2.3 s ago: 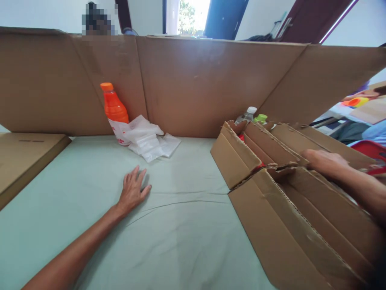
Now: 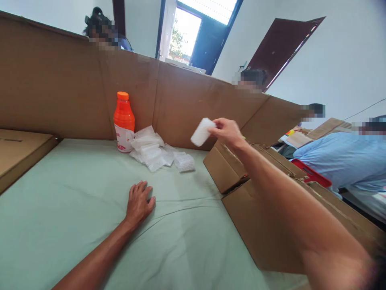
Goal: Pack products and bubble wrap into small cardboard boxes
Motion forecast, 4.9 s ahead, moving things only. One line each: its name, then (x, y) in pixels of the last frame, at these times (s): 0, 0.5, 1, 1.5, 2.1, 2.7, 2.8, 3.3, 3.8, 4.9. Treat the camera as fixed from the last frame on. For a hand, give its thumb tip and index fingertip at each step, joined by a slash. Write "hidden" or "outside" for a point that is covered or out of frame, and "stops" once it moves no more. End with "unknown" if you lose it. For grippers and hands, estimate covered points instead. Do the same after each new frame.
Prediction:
small cardboard box with red and white snack packs: (265, 230) (265, 230) (265, 230) (265, 230) (265, 230) (269, 220) (267, 224) (161, 242) (163, 241) (120, 193)
long bubble wrap strip: (185, 163) (181, 161) (181, 133) (151, 146) (153, 148) stops
curled bubble wrap strip: (203, 131) (167, 152) stops
left hand: (152, 196)/(152, 189) (151, 196)/(153, 189) (152, 196)/(154, 188) (152, 196)/(154, 188) (151, 195)/(151, 189) (170, 275)/(180, 252) outside/(183, 269) outside/(97, 260) outside/(117, 256) (102, 219)/(90, 209)
right hand: (209, 127)/(210, 123) (186, 170)/(184, 162) (181, 134)/(180, 134) (150, 146)/(154, 137) (205, 236)/(201, 223) (285, 236)/(277, 231) (285, 244)/(275, 239) outside (195, 286)/(195, 263) (171, 165)/(171, 161)

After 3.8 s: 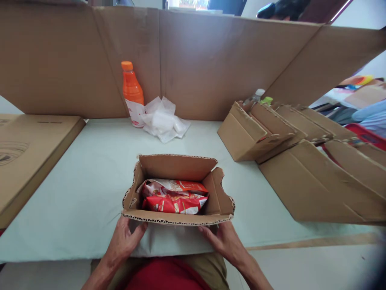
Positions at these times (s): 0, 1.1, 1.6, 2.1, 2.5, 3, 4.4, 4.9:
small cardboard box with red and white snack packs: (176, 196) (139, 160) (141, 162) (143, 157) (137, 152) stops
long bubble wrap strip: (163, 121) (163, 121) (167, 119) (189, 134) (198, 162) (196, 173) (195, 193) (195, 190)
left hand: (145, 219)/(141, 201) (128, 178)/(119, 172) (128, 179)/(121, 174) (130, 175)/(122, 168) (128, 194)/(113, 178) (169, 209)/(172, 191) (185, 225)/(190, 209) (186, 211)/(188, 198)
right hand: (202, 224)/(204, 212) (183, 136)/(183, 133) (171, 116)/(174, 110) (204, 151)/(203, 142) (214, 184)/(209, 176) (211, 204)/(206, 193) (201, 230)/(193, 224) (202, 223)/(197, 215)

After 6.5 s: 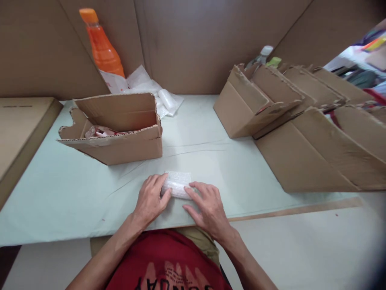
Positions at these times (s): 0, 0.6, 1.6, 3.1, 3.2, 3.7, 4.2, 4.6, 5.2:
small cardboard box with red and white snack packs: (116, 131) (116, 131) (116, 131) (130, 163) (133, 162) (82, 148) (7, 103) (11, 94) (26, 98)
long bubble wrap strip: (177, 185) (174, 199) (129, 124) (121, 151) (121, 151) (121, 151) hidden hidden hidden
left hand: (168, 187)/(169, 175) (172, 202)/(164, 171) (137, 176)/(141, 163) (101, 205)/(67, 183) (105, 203)/(71, 172) (66, 182)/(12, 175) (13, 120)/outside (18, 113)/outside (135, 188)/(138, 174)
right hand: (187, 200)/(183, 187) (183, 207)/(180, 187) (134, 122)/(136, 125) (152, 164)/(154, 152) (155, 167)/(158, 155) (113, 151)/(116, 131) (117, 155)/(109, 145) (117, 154)/(110, 146) (169, 128)/(163, 122)

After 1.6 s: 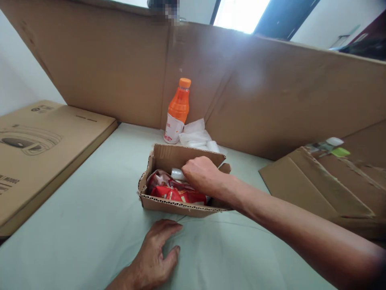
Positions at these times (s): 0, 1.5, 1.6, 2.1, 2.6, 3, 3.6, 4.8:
small cardboard box with red and white snack packs: (181, 185) (167, 222) (170, 221) (118, 180) (76, 114) (83, 108) (89, 111) (89, 111)
small cardboard box with red cookie packs: (314, 185) (314, 185) (314, 185) (314, 185) (314, 185) (314, 185) (314, 185) (194, 248)
long bubble wrap strip: (179, 174) (166, 206) (166, 206) (166, 206) hidden hidden hidden hidden
left hand: (173, 247)/(183, 229) (125, 288)/(101, 237) (133, 289)/(111, 223) (96, 229)/(51, 201) (77, 134)/(33, 113) (84, 128)/(41, 111) (159, 255)/(169, 236) unknown
right hand: (189, 176)/(188, 179) (203, 244)/(200, 219) (203, 247)/(202, 223) (156, 201)/(163, 176) (151, 200)/(148, 185) (152, 199)/(148, 187) (226, 197)/(221, 188) outside

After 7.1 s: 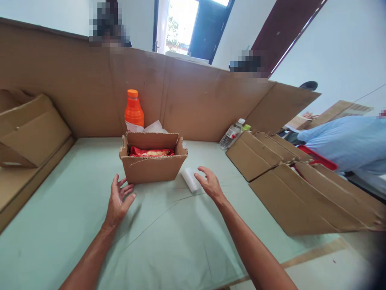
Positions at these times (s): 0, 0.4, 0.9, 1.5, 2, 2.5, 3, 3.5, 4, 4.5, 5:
curled bubble wrap strip: (191, 180) (190, 183) (177, 209) (164, 238) (169, 231) (185, 242) (181, 231) (179, 230) (184, 233) (184, 242) (186, 250)
left hand: (134, 191)/(116, 174) (133, 191)/(119, 174) (133, 193)/(121, 175) (131, 200)/(133, 188) (147, 251)/(153, 245) outside (173, 250)/(179, 229) (162, 286)/(171, 259) (168, 257)/(172, 242) (171, 260)/(173, 242) (171, 264)/(175, 240)
right hand: (193, 175)/(191, 170) (198, 184)/(195, 183) (185, 219)/(181, 204) (168, 278)/(161, 259) (187, 199)/(186, 196) (189, 201)/(187, 191) (197, 289)/(190, 275) (191, 272)/(190, 277) (195, 273)/(190, 264) (197, 268)/(193, 258) (201, 264)/(196, 254)

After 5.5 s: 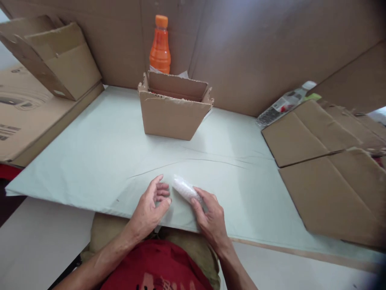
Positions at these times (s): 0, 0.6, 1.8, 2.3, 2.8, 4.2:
small cardboard box with red cookie packs: (174, 106) (174, 106) (178, 109) (188, 170) (180, 169) (181, 163)
curled bubble wrap strip: (186, 190) (181, 195) (219, 190) hidden hidden (192, 181)
left hand: (169, 196)/(163, 176) (173, 201)/(172, 174) (168, 111)/(181, 105) (147, 177)/(165, 175) (145, 177)/(158, 177) (143, 173)/(138, 155)
right hand: (193, 198)/(190, 190) (183, 207)/(184, 188) (224, 192)/(226, 187) unknown

